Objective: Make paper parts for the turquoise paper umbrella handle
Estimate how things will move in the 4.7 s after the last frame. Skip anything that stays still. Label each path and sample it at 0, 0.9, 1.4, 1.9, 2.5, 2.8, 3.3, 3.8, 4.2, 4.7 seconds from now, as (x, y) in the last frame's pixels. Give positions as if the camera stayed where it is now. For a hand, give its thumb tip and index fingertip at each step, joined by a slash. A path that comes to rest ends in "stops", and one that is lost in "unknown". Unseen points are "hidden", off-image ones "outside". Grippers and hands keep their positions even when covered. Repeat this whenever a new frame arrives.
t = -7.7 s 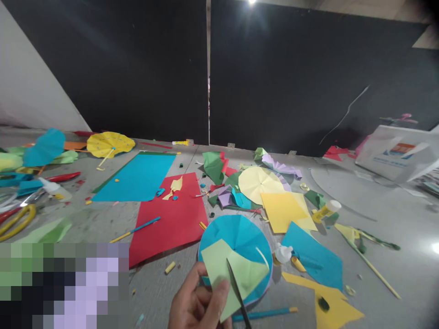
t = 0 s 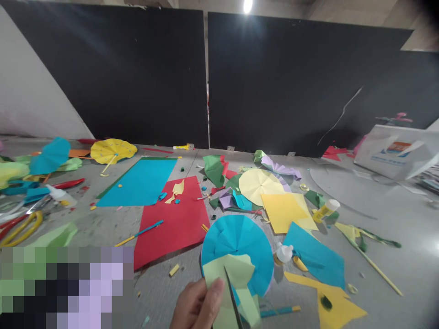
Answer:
light green paper strip: hidden hidden hidden (223, 293) (243, 294) (245, 275) outside outside outside outside
light green paper scrap: hidden (244, 281) (244, 281) (273, 178) (257, 178) stops

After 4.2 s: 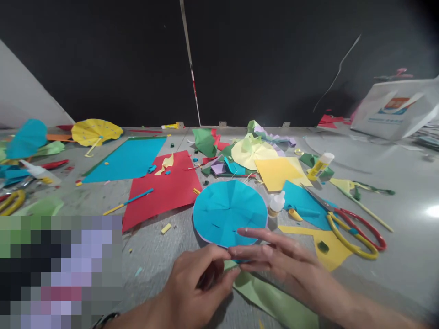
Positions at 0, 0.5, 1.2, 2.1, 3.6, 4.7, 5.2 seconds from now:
light green paper strip: (271, 298) (253, 288) (257, 289) (256, 290) (234, 277) (238, 276) (239, 277)
left hand: (234, 267)/(233, 266) (225, 262)/(226, 272) (216, 256)/(216, 270) (226, 268)/(233, 277) (237, 316)/outside (238, 312)/outside unknown
right hand: (264, 246)/(242, 233) (267, 280)/(235, 240) (273, 285)/(238, 240) (283, 310)/(239, 240) outside (248, 322)/(249, 322) (261, 317)/outside

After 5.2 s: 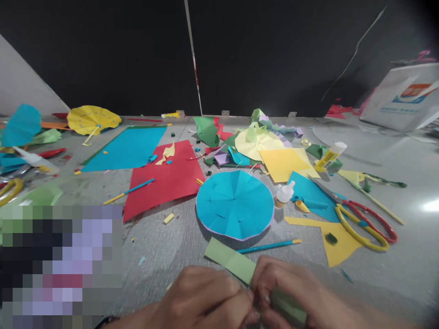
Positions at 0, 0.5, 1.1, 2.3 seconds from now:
right hand: (269, 309)/(264, 322) (266, 287)/(271, 299) (269, 302)/(262, 304) (265, 318)/(271, 314)

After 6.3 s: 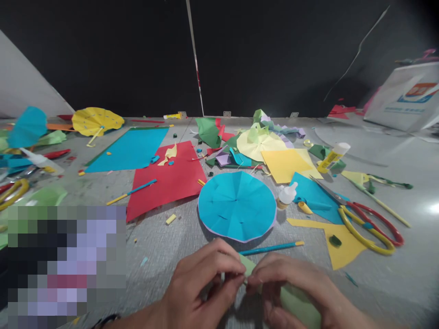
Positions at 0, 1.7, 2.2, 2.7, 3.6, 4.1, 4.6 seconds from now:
light green paper strip: (251, 271) (239, 286) (269, 328) (269, 328) (269, 328) (269, 328) (268, 292)
left hand: (237, 276)/(248, 283) (234, 248)/(245, 271) (198, 223)/(256, 247) (161, 186)/(216, 179) (146, 176)/(209, 171) (154, 181)/(220, 181) (231, 271)/(250, 256)

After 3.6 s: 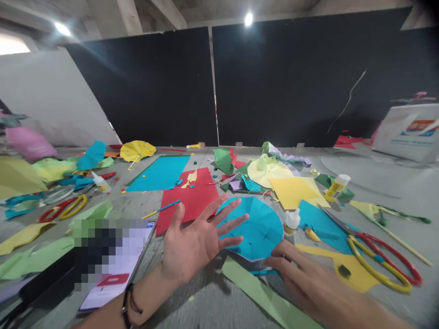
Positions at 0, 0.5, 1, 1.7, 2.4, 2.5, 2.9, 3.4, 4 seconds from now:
light green paper strip: (264, 297) (264, 297) (274, 299) (264, 272) (272, 258) (273, 251) (281, 243) (274, 242) (268, 276)
turquoise paper stick with yellow tip: (266, 272) (266, 272) (266, 272) (264, 278) (280, 281) (280, 281) (280, 281) (280, 281) hidden
left hand: (186, 197)/(227, 195) (191, 201)/(236, 203) (243, 287)/(260, 274) (246, 259)/(248, 258) (249, 263)/(250, 255) (250, 265)/(247, 248) (244, 250)/(236, 244) (243, 258)/(242, 255) (255, 287)/(261, 286)
right hand: (288, 270)/(263, 269) (291, 270)/(267, 266) (286, 277)/(267, 276) (287, 296)/(262, 276) (280, 272)/(285, 271) (281, 257)/(287, 260) (298, 251)/(290, 243) (312, 275)/(302, 282) (284, 287)/(271, 285)

